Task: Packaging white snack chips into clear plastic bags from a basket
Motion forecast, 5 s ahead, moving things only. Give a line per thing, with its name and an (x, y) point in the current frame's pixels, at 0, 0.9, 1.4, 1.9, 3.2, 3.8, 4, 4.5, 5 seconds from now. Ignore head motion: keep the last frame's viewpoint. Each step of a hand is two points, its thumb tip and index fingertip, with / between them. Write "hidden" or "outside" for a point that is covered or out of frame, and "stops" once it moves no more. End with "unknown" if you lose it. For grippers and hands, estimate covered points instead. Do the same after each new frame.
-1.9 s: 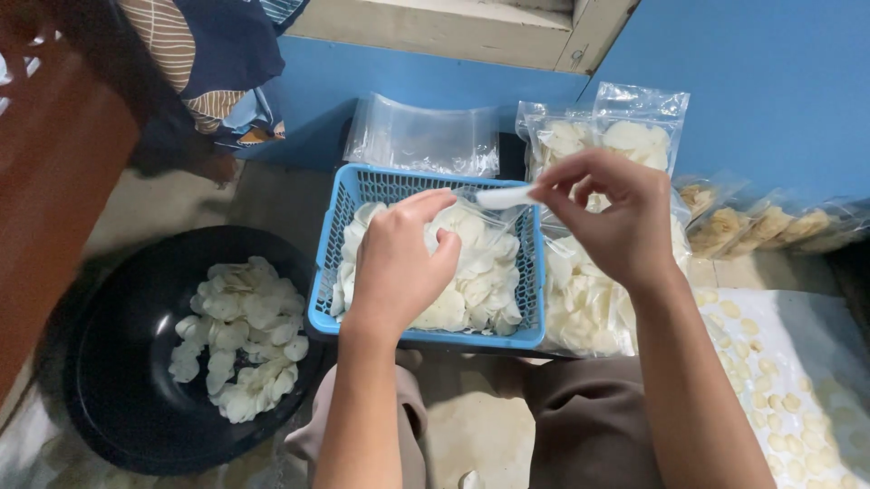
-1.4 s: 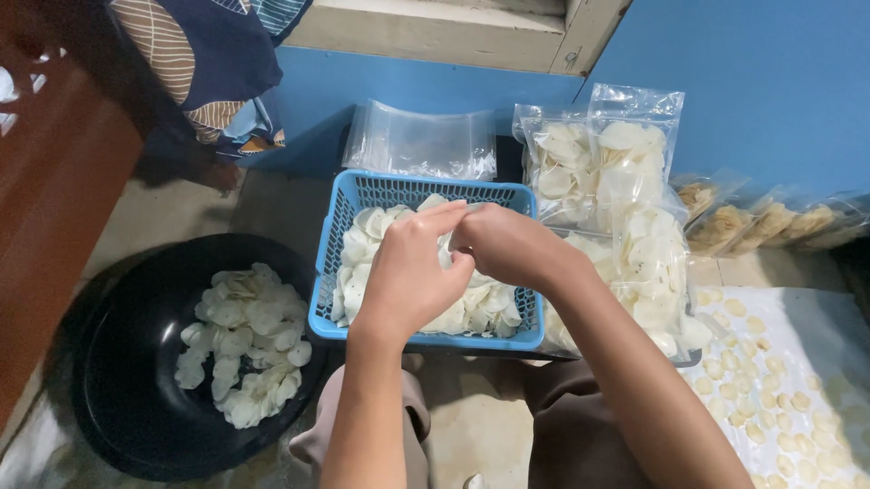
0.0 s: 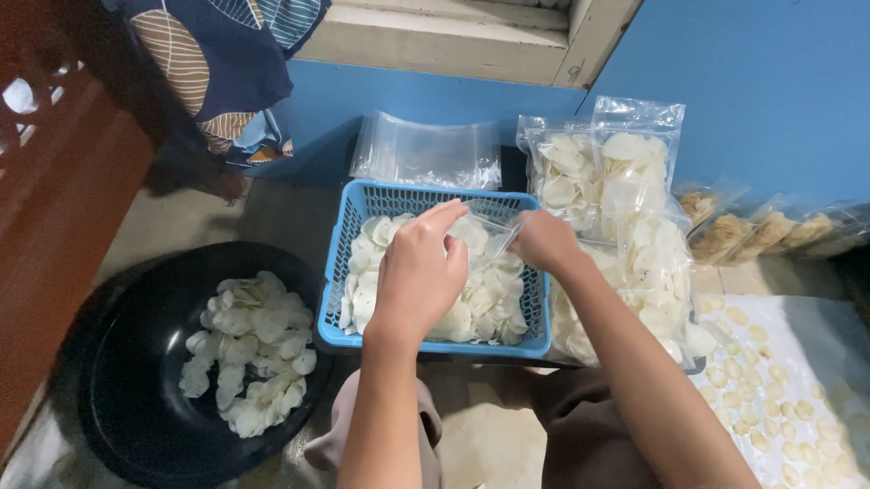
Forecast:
clear zip plastic bag: (476, 244) hidden hidden (494, 258) (486, 247) (493, 260) (495, 260) (490, 250) (491, 259)
small bunch of white snack chips: hidden hidden hidden hidden (545, 175) (490, 242) (490, 241) (497, 227) (487, 243)
right hand: (508, 243)/(518, 240) (521, 231)/(521, 243) (513, 251)/(512, 259) (493, 233)/(479, 237) (548, 176)/(566, 152) (524, 243)/(516, 248) (533, 238)/(516, 244) (534, 219)/(523, 219) (519, 229)/(516, 250)

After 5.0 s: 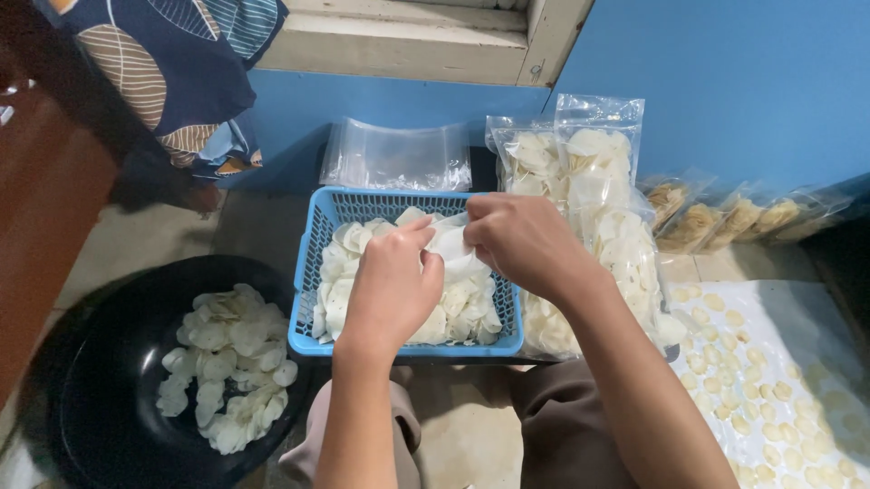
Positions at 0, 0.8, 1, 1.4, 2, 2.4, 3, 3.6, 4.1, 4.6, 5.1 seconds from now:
clear zip plastic bag: (455, 261) (462, 269) (466, 273) (468, 273) (465, 271) (473, 283) (470, 272) (470, 272) (458, 253) (334, 174) (372, 184)
left hand: (426, 254)/(438, 232) (438, 261)/(450, 235) (443, 261)/(453, 235) (454, 259)/(461, 232) (449, 256)/(456, 229) (456, 262)/(467, 235) (449, 257)/(461, 228) (446, 258)/(457, 228) (419, 238)/(441, 210) (293, 220)/(286, 168) (328, 208)/(332, 164)
right hand: (484, 229)/(481, 250) (466, 275)/(469, 282) (468, 273)/(468, 277) (465, 274)/(467, 276) (477, 272)/(482, 281) (462, 292)/(475, 286) (433, 290)/(438, 289) (416, 278)/(413, 281) (492, 214)/(484, 205) (377, 308)/(363, 283) (442, 297)/(437, 280)

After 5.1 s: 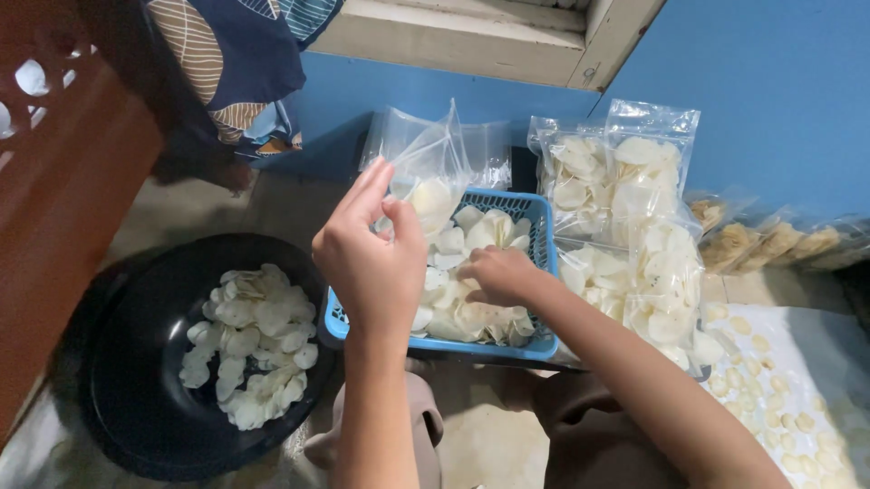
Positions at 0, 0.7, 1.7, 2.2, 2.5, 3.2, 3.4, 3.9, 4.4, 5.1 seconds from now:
clear zip plastic bag: (427, 183) (469, 242) (469, 243) (475, 246) (490, 256) (492, 267) (495, 269) (489, 268) (462, 240) (463, 240)
white snack chip: hidden hidden hidden (523, 271) (489, 242) hidden hidden hidden hidden hidden
left hand: (382, 205)/(388, 161) (435, 244)/(450, 211) (430, 244)/(445, 218) (438, 250)/(454, 224) (461, 258)/(475, 230) (472, 264)/(482, 234) (477, 263)/(482, 230) (468, 262)/(477, 231) (426, 247)/(432, 217) (430, 248)/(439, 222)
right hand: (471, 299)/(466, 282) (505, 308)/(484, 288) (462, 303)/(462, 293) (542, 263)/(522, 256) (510, 239)/(497, 242) (481, 271)/(491, 279) (476, 266)/(484, 268) (482, 274)/(472, 274) (493, 274)/(488, 261) (495, 289)/(485, 285)

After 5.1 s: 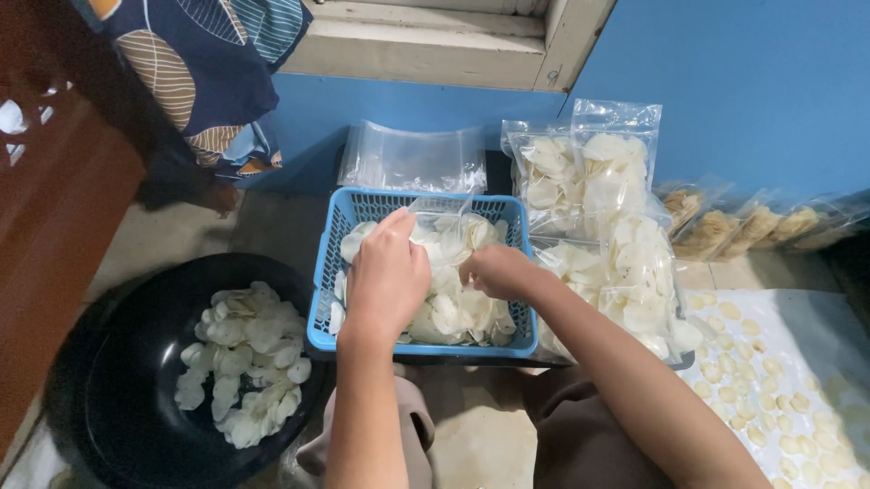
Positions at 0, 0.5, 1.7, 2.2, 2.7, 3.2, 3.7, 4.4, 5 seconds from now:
clear zip plastic bag: (438, 238) (443, 239) (452, 239) (450, 241) (466, 254) (467, 266) (467, 270) (435, 243) (426, 247)
left hand: (405, 247)/(414, 222) (407, 247)/(417, 221) (418, 247)/(429, 217) (413, 247)/(429, 220) (437, 257)/(447, 231) (447, 262)/(453, 235) (452, 261)/(459, 234) (390, 249)/(411, 219) (384, 248)/(407, 221)
right hand: (479, 287)/(469, 283) (489, 327)/(470, 308) (473, 332)/(474, 292) (483, 289)/(481, 283) (486, 245)/(478, 241) (466, 262)/(455, 266) (461, 273)/(457, 272) (482, 249)/(475, 243) (481, 314)/(469, 287)

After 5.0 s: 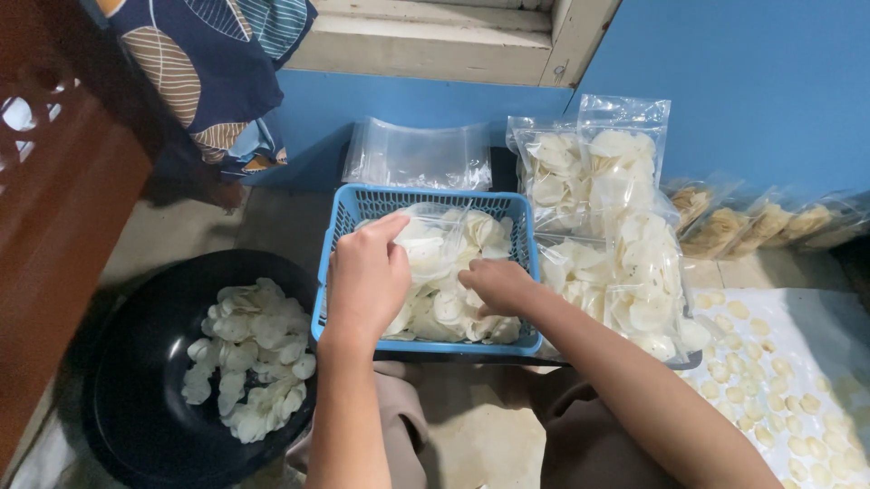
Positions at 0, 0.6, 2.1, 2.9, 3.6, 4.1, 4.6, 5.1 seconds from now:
clear zip plastic bag: (430, 244) (452, 246) (464, 276) (478, 249) (499, 210) (482, 206) (481, 203) (506, 254)
left hand: (388, 246)/(411, 218) (409, 249)/(433, 222) (445, 261)/(461, 236) (402, 243)/(440, 204) (519, 279)/(506, 239) (515, 268)/(495, 218) (514, 291)/(487, 211) (511, 314)/(511, 238)
right hand: (484, 313)/(473, 286) (533, 199)/(544, 183) (458, 273)/(462, 269) (485, 310)/(470, 229) (515, 247)/(508, 217) (536, 214)/(536, 226) (544, 208)/(563, 136) (542, 285)/(552, 221)

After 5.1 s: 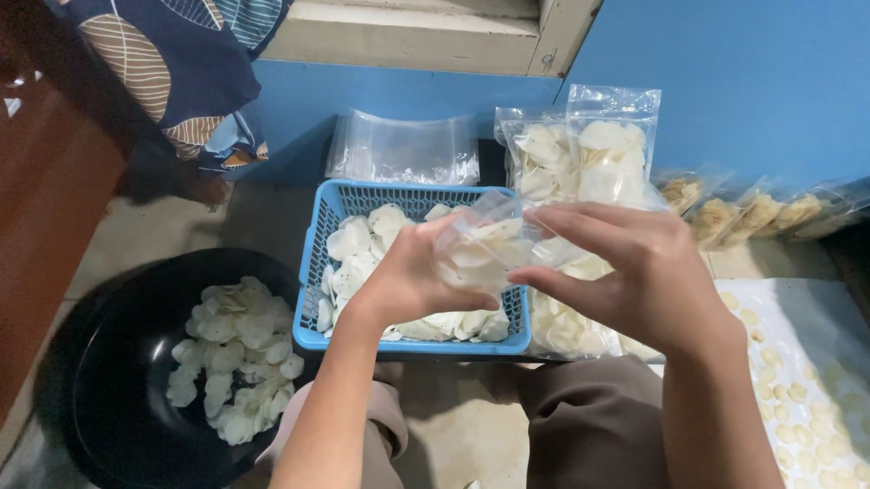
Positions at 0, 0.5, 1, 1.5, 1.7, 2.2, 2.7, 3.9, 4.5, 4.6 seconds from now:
clear zip plastic bag: (485, 247) (508, 286) (488, 272) (454, 239) (443, 254) (419, 261) (433, 261) (448, 276) (444, 271) (441, 272)
left hand: (492, 309)/(492, 231) (490, 337)/(508, 262) (487, 322)/(491, 247) (443, 290)/(441, 215) (424, 301)/(418, 230) (400, 306)/(392, 241) (408, 309)/(408, 239) (427, 314)/(437, 247) (425, 305)/(437, 247) (426, 307)/(435, 246)
right hand: (521, 279)/(530, 214) (516, 365)/(506, 305) (499, 325)/(488, 303) (456, 267)/(488, 259) (517, 167)/(507, 186) (485, 279)/(487, 275) (538, 187)/(532, 159) (463, 272)/(464, 277) (453, 283)/(473, 287) (453, 278)/(458, 287)

